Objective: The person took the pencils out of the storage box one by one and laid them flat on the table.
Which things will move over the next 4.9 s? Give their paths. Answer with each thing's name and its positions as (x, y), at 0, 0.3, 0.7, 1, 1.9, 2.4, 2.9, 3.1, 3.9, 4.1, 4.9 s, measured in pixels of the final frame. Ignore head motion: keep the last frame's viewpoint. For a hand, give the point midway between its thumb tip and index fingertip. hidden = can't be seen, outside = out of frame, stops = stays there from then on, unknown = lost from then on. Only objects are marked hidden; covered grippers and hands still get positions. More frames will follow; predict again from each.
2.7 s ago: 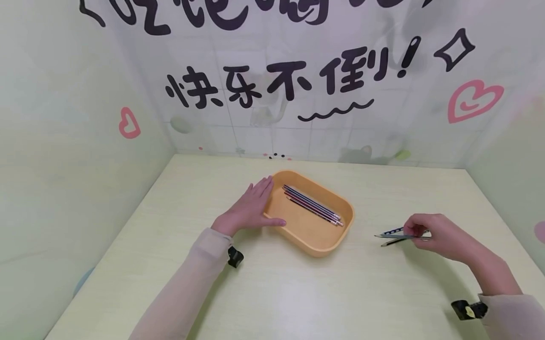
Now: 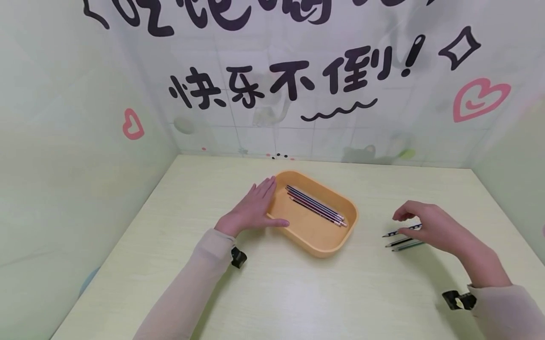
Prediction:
right hand: (389, 227) (377, 223) (362, 220) (349, 216) (312, 214) (305, 213) (305, 211) (306, 211) (302, 217) (300, 217) (314, 209)

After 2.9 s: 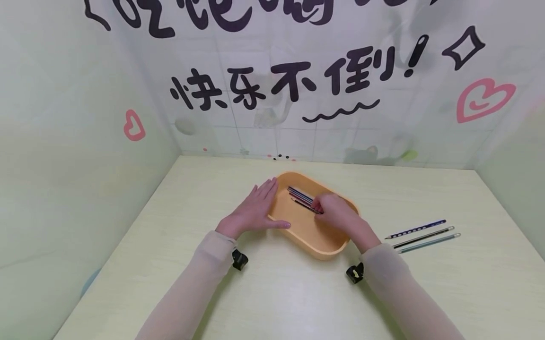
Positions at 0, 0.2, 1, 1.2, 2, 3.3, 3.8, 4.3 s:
black striped pencil: (318, 212) (318, 213) (313, 218) (311, 217) (323, 211) (445, 251) (436, 254) (435, 253)
right hand: (306, 213) (307, 213) (303, 219) (302, 219) (315, 211) (433, 251) (426, 256) (425, 254)

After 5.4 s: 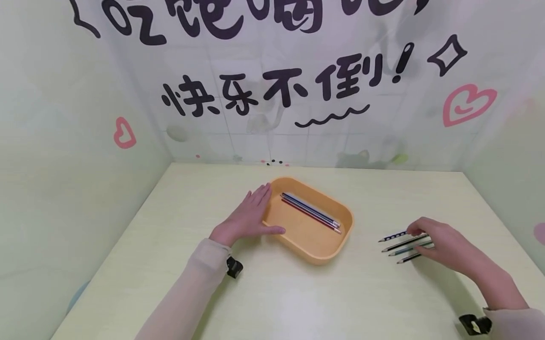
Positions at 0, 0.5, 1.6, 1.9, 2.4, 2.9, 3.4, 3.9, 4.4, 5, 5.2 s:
right hand: (403, 241) (382, 229) (327, 218) (313, 218) (301, 218) (298, 217) (299, 217) (300, 216) (298, 220) (296, 218) (300, 215)

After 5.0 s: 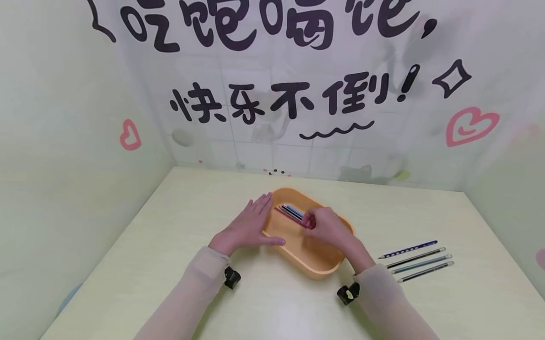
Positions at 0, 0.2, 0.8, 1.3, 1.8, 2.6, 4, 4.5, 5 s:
red pencil: (305, 226) (307, 224) (321, 213) (349, 224) (378, 236) (420, 261) (429, 279) stops
right hand: (296, 229) (300, 226) (315, 219) (343, 229) (374, 239) (416, 258) (424, 278) stops

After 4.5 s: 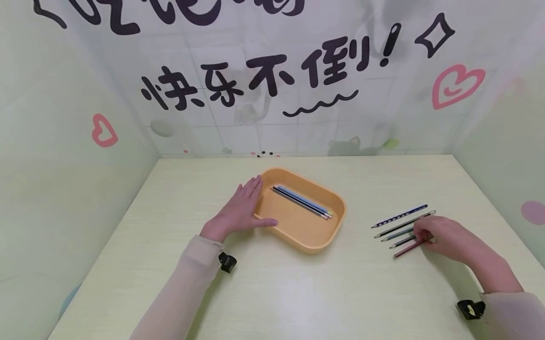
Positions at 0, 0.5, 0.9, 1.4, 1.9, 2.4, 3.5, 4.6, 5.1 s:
right hand: (413, 243) (414, 242) (417, 238) (406, 225) (380, 214) (352, 207) (311, 208) (294, 212) (292, 208)

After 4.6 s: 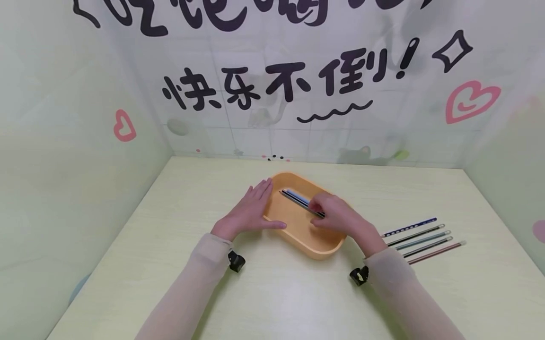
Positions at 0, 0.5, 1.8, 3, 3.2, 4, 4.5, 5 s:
gray-green pencil: (309, 209) (309, 209) (313, 212) (401, 234) (415, 241) (434, 258) (436, 265) (433, 266)
right hand: (303, 216) (300, 213) (309, 216) (395, 234) (409, 240) (432, 258) (435, 264) (433, 263)

